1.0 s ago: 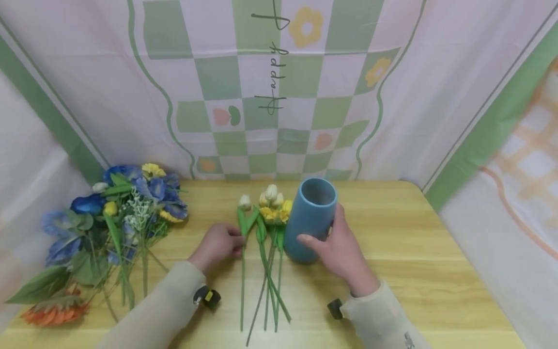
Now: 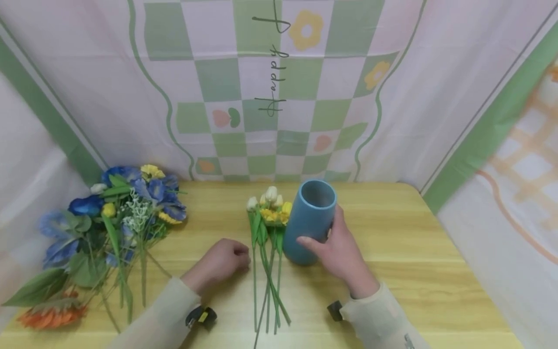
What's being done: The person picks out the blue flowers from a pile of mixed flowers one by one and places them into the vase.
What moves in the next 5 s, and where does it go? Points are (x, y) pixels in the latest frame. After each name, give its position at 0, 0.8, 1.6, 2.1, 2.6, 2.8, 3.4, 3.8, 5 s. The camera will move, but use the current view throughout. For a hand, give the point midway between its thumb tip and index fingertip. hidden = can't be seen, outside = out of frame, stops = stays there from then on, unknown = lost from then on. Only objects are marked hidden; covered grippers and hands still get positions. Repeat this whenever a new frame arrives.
baby's breath sprig: (137, 219) (137, 219) (134, 216) (129, 202) (99, 178) (139, 197) (138, 194) (159, 187) (266, 211)
blue iris: (153, 190) (153, 190) (153, 190) (158, 184) (116, 142) (171, 175) (206, 203) stops
left hand: (260, 259) (131, 239) (152, 249) (139, 241) (129, 228) (151, 236) (159, 229) (190, 230) (273, 249)

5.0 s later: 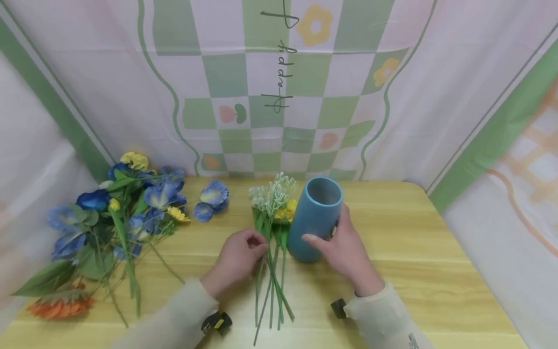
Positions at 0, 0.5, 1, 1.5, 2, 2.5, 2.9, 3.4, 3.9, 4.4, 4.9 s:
baby's breath sprig: (271, 208) (280, 218) (278, 220) (275, 225) stops
blue iris: (212, 200) (212, 200) (212, 200) (212, 200) (210, 200) (203, 193) (220, 179) (258, 173) (274, 172) (334, 188) (367, 167)
left hand: (277, 246) (292, 264) (297, 273) (228, 237) (167, 222) (167, 233) (186, 223) (242, 231) (275, 242) (314, 260) (321, 245)
right hand: (331, 215) (331, 215) (331, 215) (331, 215) (331, 215) (331, 216) (331, 215) (339, 216) (349, 225) (324, 239) (352, 217)

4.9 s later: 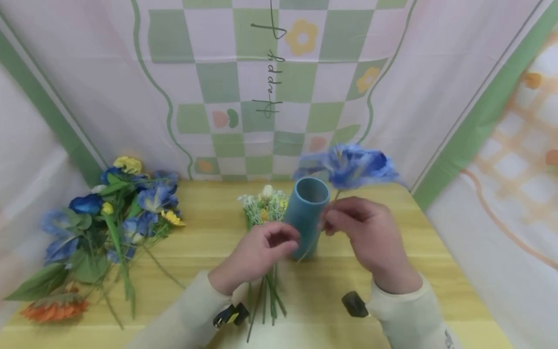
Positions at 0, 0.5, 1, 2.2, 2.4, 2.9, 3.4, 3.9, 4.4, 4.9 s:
blue iris: (350, 167) (385, 101) (372, 105) (313, 189) stops
white tulip: (116, 186) (116, 186) (116, 186) (116, 186) (116, 186) (116, 186) (116, 186) (116, 186) (116, 185) (115, 168)
left hand: (310, 240) (308, 205) (315, 204) (313, 210) (313, 209) (289, 216) (218, 237) (165, 201) (149, 178) unknown
right hand: (338, 212) (372, 146) (360, 142) (335, 188) (338, 199) (345, 212) (350, 230) (352, 241) (350, 246) (349, 250)

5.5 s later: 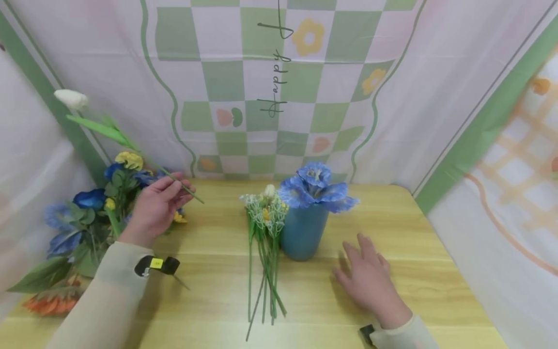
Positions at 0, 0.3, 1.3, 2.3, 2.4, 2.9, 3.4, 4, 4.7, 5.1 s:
white tulip: (118, 136) (164, 123) (360, 239) (279, 223) (257, 210) (229, 222) (245, 225) stops
left hand: (197, 179) (227, 198) (306, 275) (294, 269) (277, 252) (239, 249) (258, 252) (230, 244) (147, 245) (145, 247)
right hand: (351, 255) (348, 252) (334, 257) (318, 272) (321, 271) (324, 275) (332, 264) (359, 242) (323, 223) (323, 223)

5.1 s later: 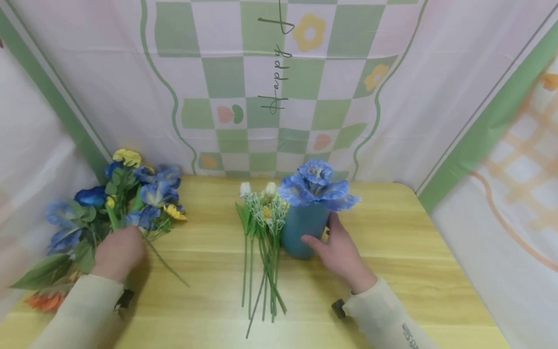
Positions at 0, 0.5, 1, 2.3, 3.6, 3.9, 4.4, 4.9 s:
blue iris: (159, 193) (159, 193) (165, 196) (211, 173) (352, 222) (450, 185) (515, 181) (515, 178)
yellow daisy: (172, 214) (174, 216) (161, 186) hidden (189, 240) stops
left hand: (146, 245) (172, 257) (171, 236) (225, 222) (322, 259) (308, 228) (311, 201) (308, 187)

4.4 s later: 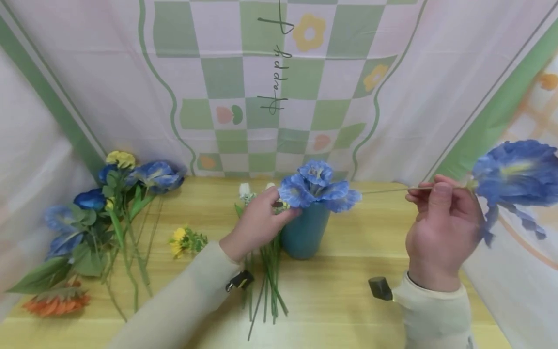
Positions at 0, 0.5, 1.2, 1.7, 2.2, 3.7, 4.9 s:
blue iris: (317, 188) (319, 188) (304, 170) (295, 164) stops
blue iris: (516, 181) (517, 179) (377, 177) (350, 164) (341, 165) stops
yellow daisy: (188, 242) (188, 242) (188, 242) (188, 242) (188, 242) (207, 218) (200, 190)
left hand: (311, 202) (308, 188) (298, 175) (294, 172) (292, 173) (213, 253) (222, 221)
right hand: (448, 179) (445, 174) (353, 187) (343, 176) (331, 181) (344, 231) (327, 214)

